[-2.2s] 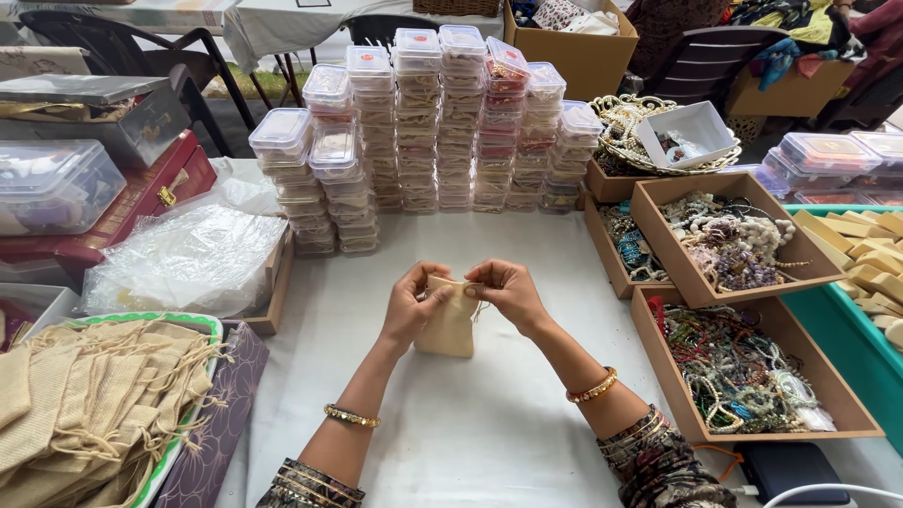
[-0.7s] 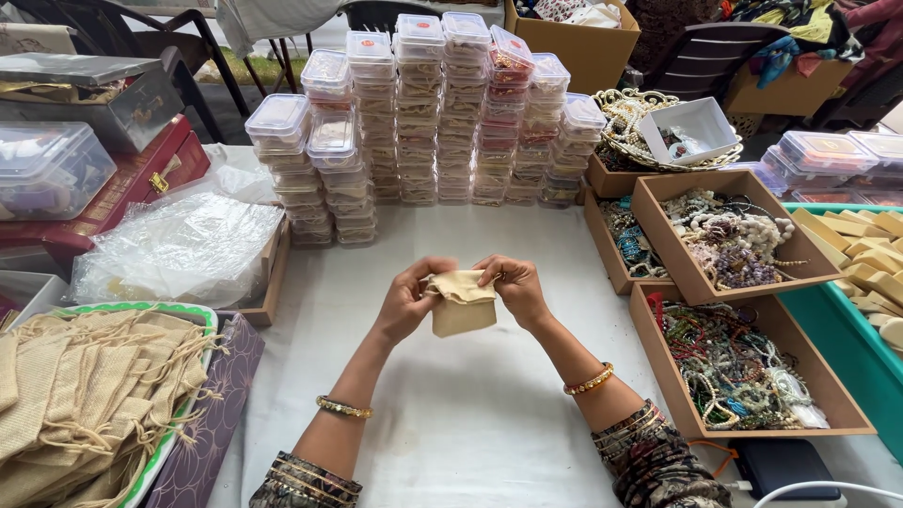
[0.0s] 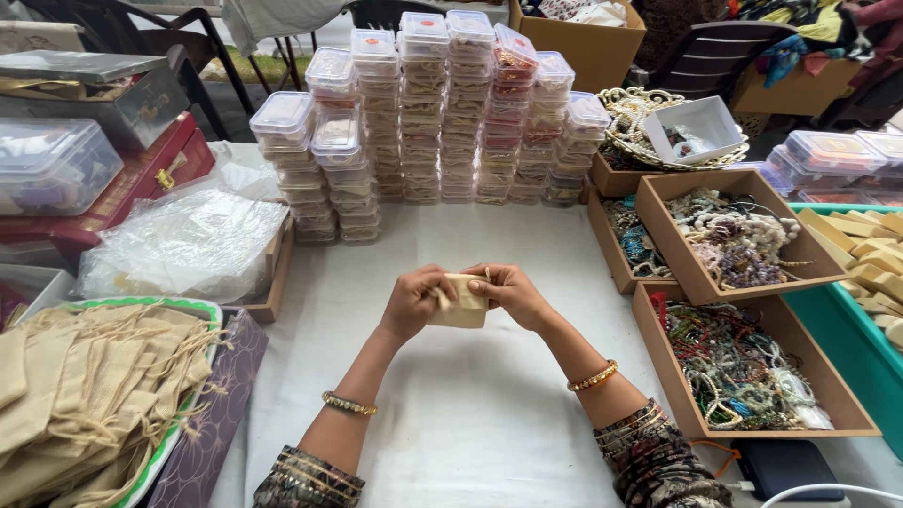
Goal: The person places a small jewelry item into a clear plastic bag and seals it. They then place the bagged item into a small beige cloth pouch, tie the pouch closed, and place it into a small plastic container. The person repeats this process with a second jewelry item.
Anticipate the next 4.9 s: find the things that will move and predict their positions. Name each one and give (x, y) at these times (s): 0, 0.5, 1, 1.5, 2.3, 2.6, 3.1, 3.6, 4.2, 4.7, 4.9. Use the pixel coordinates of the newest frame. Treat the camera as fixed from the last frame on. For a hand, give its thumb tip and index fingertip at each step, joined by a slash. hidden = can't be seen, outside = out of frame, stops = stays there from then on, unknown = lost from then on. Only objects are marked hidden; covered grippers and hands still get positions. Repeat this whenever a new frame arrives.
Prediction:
folded beige drawstring pouch: (460, 301) (464, 297) (448, 308) (449, 313) (448, 316) (461, 309) (484, 278) (474, 282) (478, 284) (478, 278) (484, 266)
small clear plastic container with red sticker: hidden hidden hidden outside outside (300, 430) (423, 309) (445, 281) (450, 291) (452, 298) (457, 294)
left hand: (435, 294)/(450, 295) (446, 297)/(458, 281) (226, 444)/(221, 347) outside outside (279, 410)/(295, 347) (431, 350)/(426, 270) (453, 308)/(450, 255) (449, 313)/(444, 269) stops
right hand: (471, 281)/(458, 278) (464, 297)/(461, 265) (449, 311)/(442, 294) (449, 317)/(443, 298) (449, 318)/(442, 299) (459, 312)/(454, 295) (490, 275)/(490, 263) (478, 274)/(474, 264) (478, 274)/(477, 267) (483, 269)/(479, 262) (493, 259)/(487, 253)

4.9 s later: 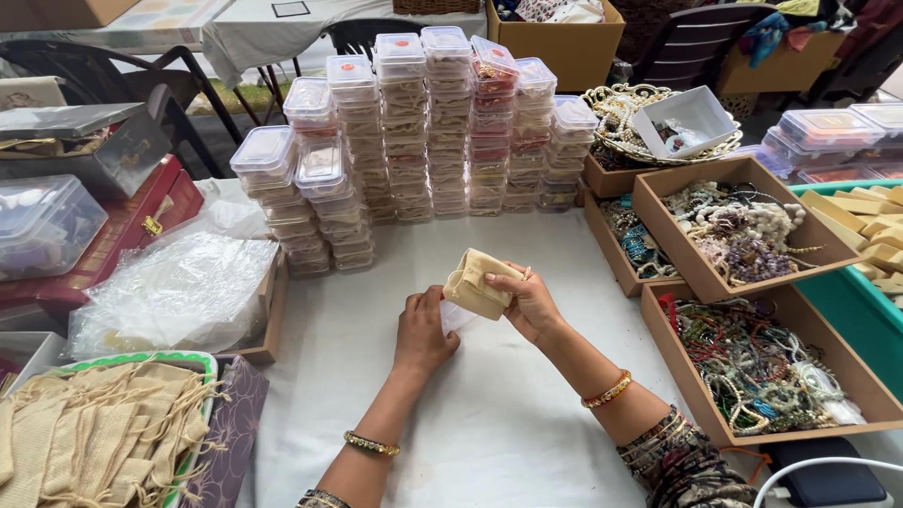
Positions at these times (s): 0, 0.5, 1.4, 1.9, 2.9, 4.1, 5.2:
folded beige drawstring pouch: (481, 284) (494, 270) (448, 328) (457, 327) stops
left hand: (451, 332)/(443, 294) (438, 299)/(438, 292) (438, 313)/(432, 282) (458, 346)/(437, 272) (461, 338)/(446, 276) (468, 351)/(451, 279) (439, 347)/(463, 298)
right hand: (489, 276)/(483, 270) (500, 270)/(500, 255) (464, 330)/(458, 326) (479, 327)/(459, 324) (496, 312)/(477, 311) (480, 316)/(477, 309) (486, 324)/(475, 321)

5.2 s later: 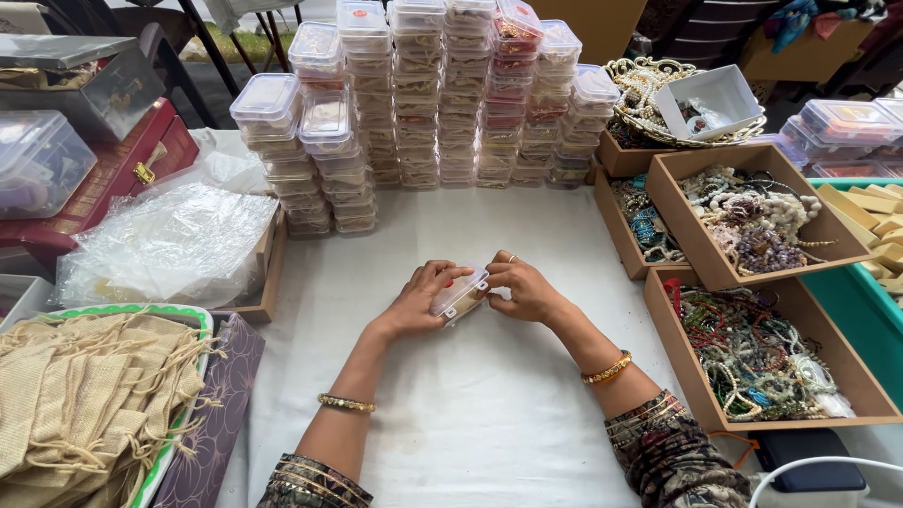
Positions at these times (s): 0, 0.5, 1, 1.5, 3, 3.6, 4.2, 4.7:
left hand: (442, 319)/(471, 271) (458, 324)/(471, 269) (458, 315)/(465, 265) (467, 315)/(472, 276) (461, 310)/(470, 273) (460, 313)/(472, 278) (462, 318)/(472, 282) (465, 322)/(473, 281)
right hand: (492, 299)/(481, 295) (488, 294)/(477, 284) (494, 292)/(483, 282) (487, 293)/(483, 288) (477, 292)/(478, 260) (487, 282)/(481, 266) (501, 294)/(468, 276) (486, 306)/(467, 277)

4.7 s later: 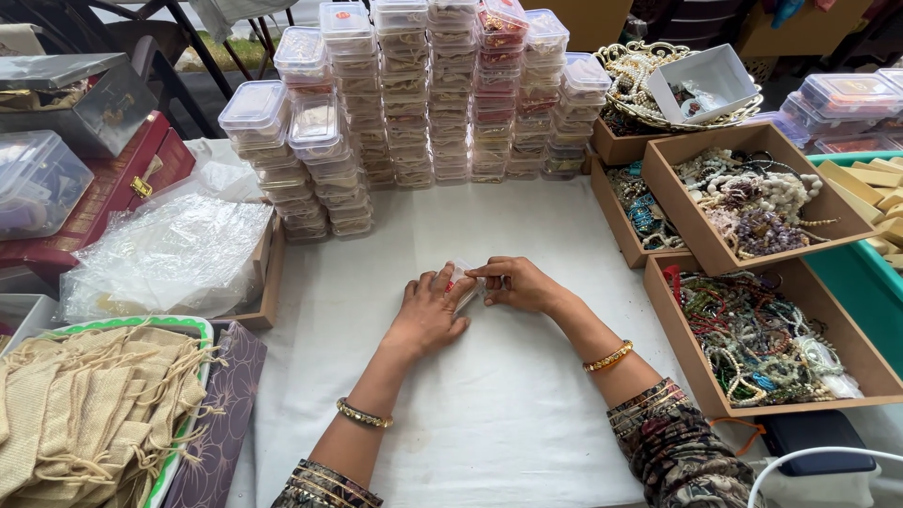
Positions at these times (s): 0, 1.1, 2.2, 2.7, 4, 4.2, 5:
folded beige drawstring pouch: (463, 292) (460, 297) (404, 199) (315, 117) (326, 118) stops
small clear plastic container with red sticker: (463, 288) (460, 295) (405, 195) (316, 111) (325, 113) stops
left hand: (465, 321)/(471, 279) (457, 338)/(462, 263) (400, 225)/(386, 186) (340, 141)/(306, 106) (491, 299)/(479, 265) stops
right hand: (485, 304)/(465, 276) (483, 319)/(462, 268) (477, 308)/(474, 245) (476, 307)/(468, 271) (657, 300)/(651, 268) (784, 291)/(787, 270) (815, 269)/(807, 263)

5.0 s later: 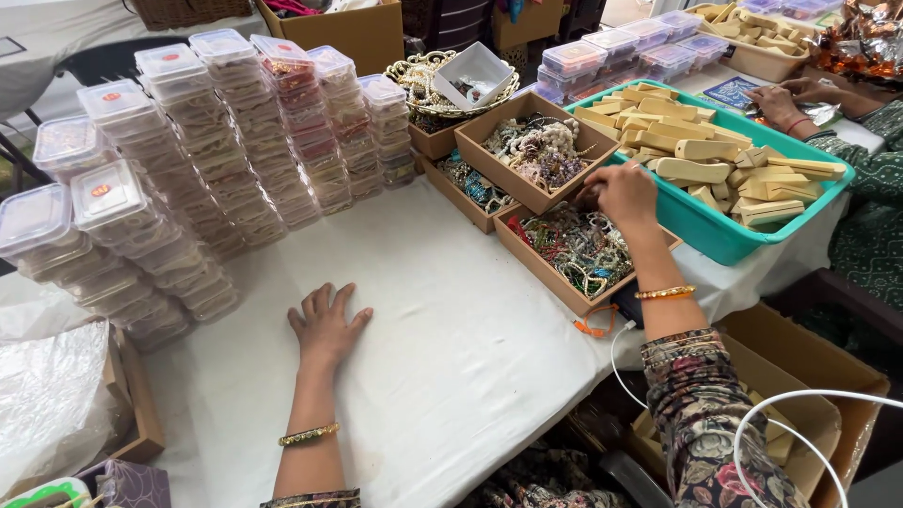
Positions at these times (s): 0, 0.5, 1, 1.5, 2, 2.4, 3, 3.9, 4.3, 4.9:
brown beaded necklace: (583, 202) (585, 171) (417, 267) (379, 288) (344, 295) (325, 303) (361, 299) (356, 309) (331, 316) (343, 314)
left hand: (370, 313)/(350, 288) (370, 312)/(349, 286) (350, 289)/(371, 272) (374, 297)/(384, 297) (312, 280)/(332, 277) (280, 281)/(307, 296) (358, 284)/(365, 284) (337, 301)/(355, 287) (311, 304)/(339, 289) (319, 302)/(327, 286)
right hand: (593, 188)/(587, 185) (598, 122)/(593, 113) (413, 201)/(401, 194) (413, 255)/(408, 249) (364, 310)/(346, 280) (350, 309)/(337, 295) (371, 289)/(352, 292) (359, 294)/(343, 291) (339, 323)/(319, 297) (350, 296)/(337, 280)

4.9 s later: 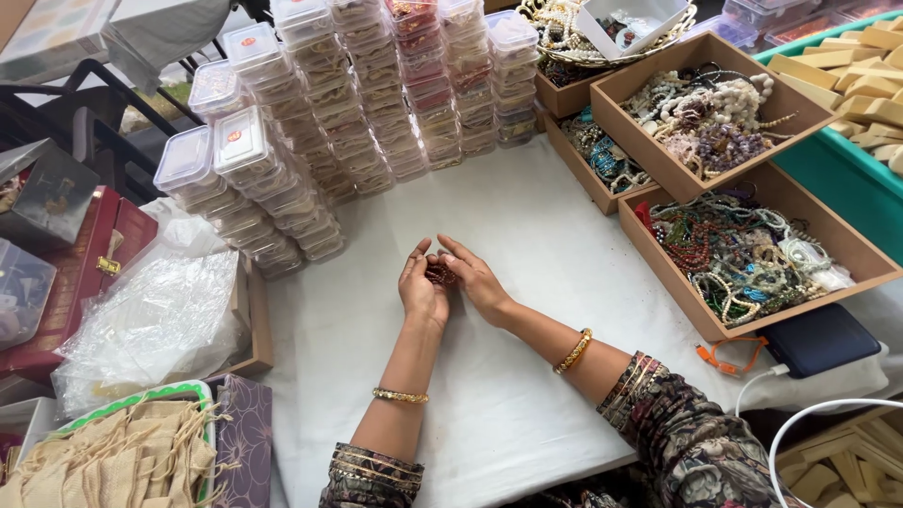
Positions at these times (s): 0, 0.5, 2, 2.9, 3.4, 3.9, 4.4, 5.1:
brown beaded necklace: (440, 272) hidden (454, 254) (460, 252) (451, 263) (442, 268) (446, 260) (441, 272)
left hand: (419, 255)/(429, 240) (439, 261)/(434, 236) (455, 260)/(441, 237) (455, 281)/(466, 268) (456, 269)/(452, 260) (442, 260)/(440, 255) (445, 252)/(444, 243) (265, 313)/(257, 283)
right hand: (449, 257)/(439, 237) (444, 262)/(434, 245) (457, 233)/(448, 230) (462, 229)/(454, 229) (455, 233)/(438, 245) (448, 242)/(426, 243) (451, 235)/(435, 229) (435, 256)/(428, 262)

